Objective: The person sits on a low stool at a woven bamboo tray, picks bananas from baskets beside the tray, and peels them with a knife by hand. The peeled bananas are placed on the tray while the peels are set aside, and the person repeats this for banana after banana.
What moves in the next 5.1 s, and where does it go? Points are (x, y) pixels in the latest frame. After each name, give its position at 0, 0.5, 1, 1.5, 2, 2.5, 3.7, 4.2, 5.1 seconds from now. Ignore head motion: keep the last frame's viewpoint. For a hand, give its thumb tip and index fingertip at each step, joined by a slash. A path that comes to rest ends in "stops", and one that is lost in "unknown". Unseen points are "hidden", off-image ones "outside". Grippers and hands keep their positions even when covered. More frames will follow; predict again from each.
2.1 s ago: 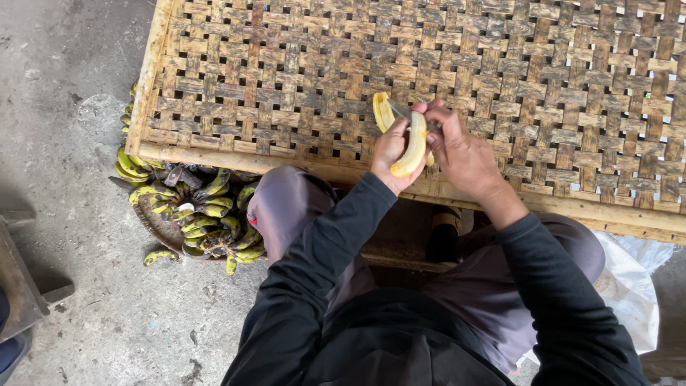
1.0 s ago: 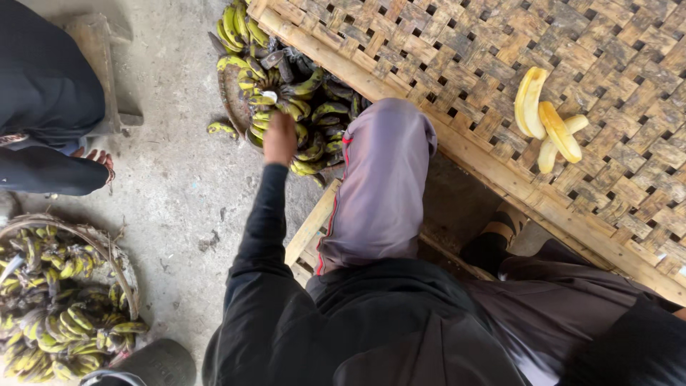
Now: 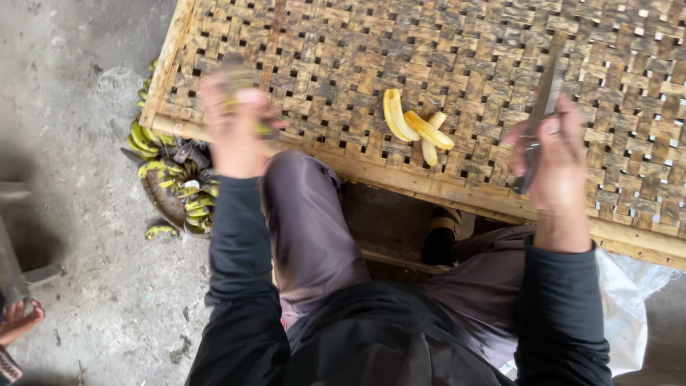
knife: (541, 113) (466, 118) (459, 119) (492, 132) (664, 263) outside (457, 115) (579, 82) (451, 110)
small banana: (244, 96) (460, 115) (457, 121) (441, 123) (387, 99) (413, 120) (432, 121) (435, 143) (435, 133)
left hand: (260, 103)/(240, 84) (457, 131)/(460, 95) (452, 137)/(464, 104) (446, 125)/(447, 105) (380, 82)/(378, 66) (409, 101)/(401, 84) (427, 105)/(438, 81) (433, 122)/(445, 115) (430, 122)/(431, 103)
right hand: (553, 116)/(545, 94) (471, 141)/(488, 101) (463, 140)/(479, 111) (502, 125)/(485, 124) outside (673, 265)/(672, 247) (471, 135)/(462, 111) (565, 110)/(572, 84) (449, 129)/(461, 117)

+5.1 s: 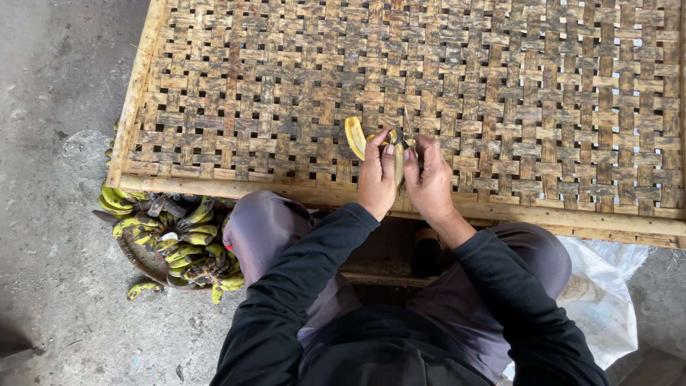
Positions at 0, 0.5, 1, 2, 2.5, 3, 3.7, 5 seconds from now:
knife: (408, 134) (438, 129) (419, 139) (426, 144) (466, 137) hidden hidden (368, 156)
small banana: (398, 157) (407, 163) (386, 152) (390, 159) (395, 141) (372, 151) (386, 142) (380, 147)
left hand: (391, 147)/(389, 130) (399, 158)/(401, 138) (373, 149)/(366, 125) (376, 146)/(373, 133) (402, 153)/(393, 115) (362, 124)/(383, 111) (373, 108)/(383, 102) (359, 107)/(374, 112)
right hand: (410, 152)/(419, 139) (422, 142)/(423, 140) (401, 154)/(404, 150) (406, 153)/(403, 147) (445, 137)/(442, 134) unknown

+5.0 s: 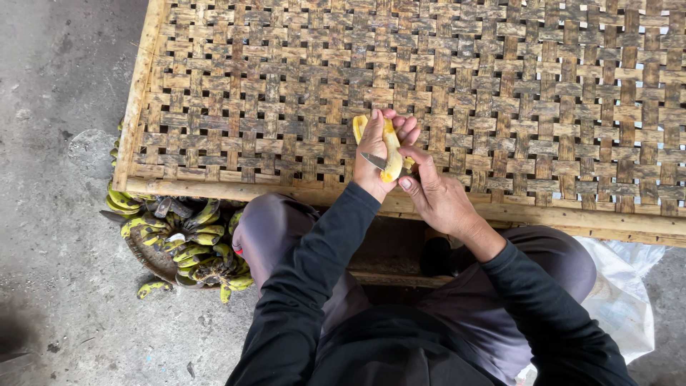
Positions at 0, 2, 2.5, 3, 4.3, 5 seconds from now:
knife: (384, 165) hidden hidden hidden (440, 129) (422, 141)
small banana: (392, 150) (459, 133) stops
left hand: (372, 112)/(389, 117) (378, 94)/(385, 72) (235, 264)/(225, 254) (207, 248)/(207, 243) (415, 108)/(409, 105) (377, 93)/(387, 90)

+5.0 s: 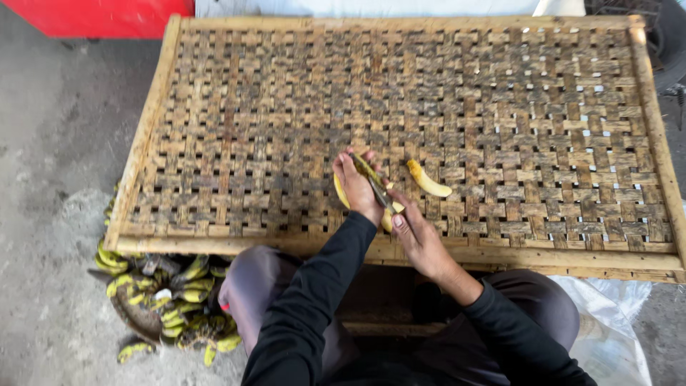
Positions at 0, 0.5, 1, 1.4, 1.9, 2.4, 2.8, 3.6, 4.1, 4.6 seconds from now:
knife: (383, 197) (380, 213) (404, 197) (415, 191) (412, 191) (445, 193) (541, 201) outside (379, 175) (406, 164)
small banana: (369, 175) (363, 176) (385, 178) (418, 189) (412, 190) (382, 175) (319, 165) (392, 213) (363, 190) (380, 201)
left hand: (342, 156)/(352, 152) (334, 156)/(344, 147) (383, 161)/(380, 141) (419, 198)/(420, 170) (415, 198)/(409, 180) (387, 176)/(371, 162) (298, 161)/(301, 150) (374, 196)/(384, 184) (355, 188)/(360, 175) (366, 189)/(375, 186)
right hand: (394, 217)/(394, 191) (389, 227)/(388, 196) (415, 212)/(415, 179) (426, 207)/(433, 172) (422, 207)/(433, 178) (454, 184)/(446, 187) (560, 204)/(543, 193) (647, 289)/(639, 272) (373, 192)/(378, 183) (388, 188)/(388, 185)

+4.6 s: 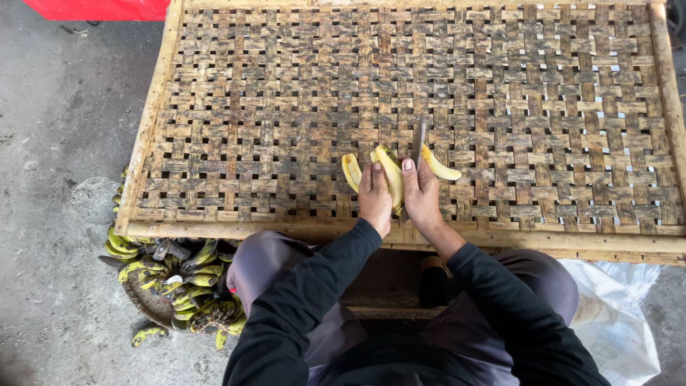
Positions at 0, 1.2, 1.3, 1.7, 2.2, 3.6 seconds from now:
knife: (419, 139) hidden hidden (651, 269) (369, 206) (366, 163)
small banana: (391, 178) (367, 177) (363, 176) (368, 178) (359, 177) (381, 185)
banana peel: hidden (636, 213) (654, 275) hidden hidden hidden
left hand: (378, 166)/(387, 163) (351, 147)/(366, 138) (347, 146)/(362, 139) (347, 151)/(360, 144) (332, 150)/(343, 142) (371, 155)/(381, 156)
right hand: (401, 164)/(400, 161) (665, 205)/(642, 210) (675, 251)/(654, 261) (644, 278)/(634, 280) (378, 221)/(377, 192) (391, 182)/(393, 159)

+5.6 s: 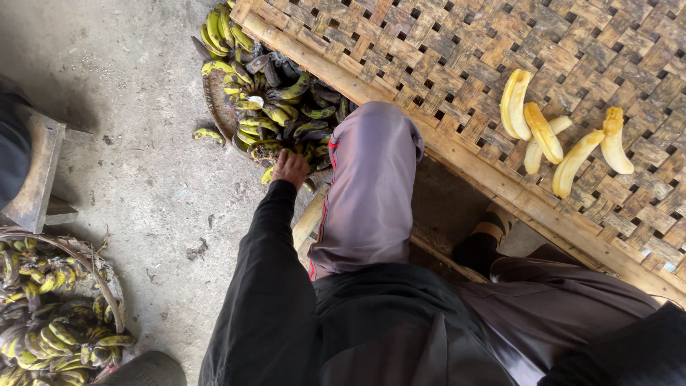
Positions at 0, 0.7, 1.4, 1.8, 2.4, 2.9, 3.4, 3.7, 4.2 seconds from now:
knife: hidden outside (643, 138) (631, 124) (647, 153) outside (660, 154) outside (639, 383)
small banana: hidden (307, 57) (612, 133) (604, 136) (598, 130) (565, 76) (560, 86) (532, 83) (550, 132)
banana peel strip: hidden hidden hidden hidden hidden (676, 142) (656, 134) outside (613, 385)
left hand: (309, 161)/(310, 152) (319, 61)/(303, 37) (607, 146)/(622, 108) (590, 150)/(610, 117) (591, 136)/(622, 106) (562, 68)/(568, 23) (560, 78)/(567, 44) (525, 58)/(535, 52) (553, 105)/(572, 89)

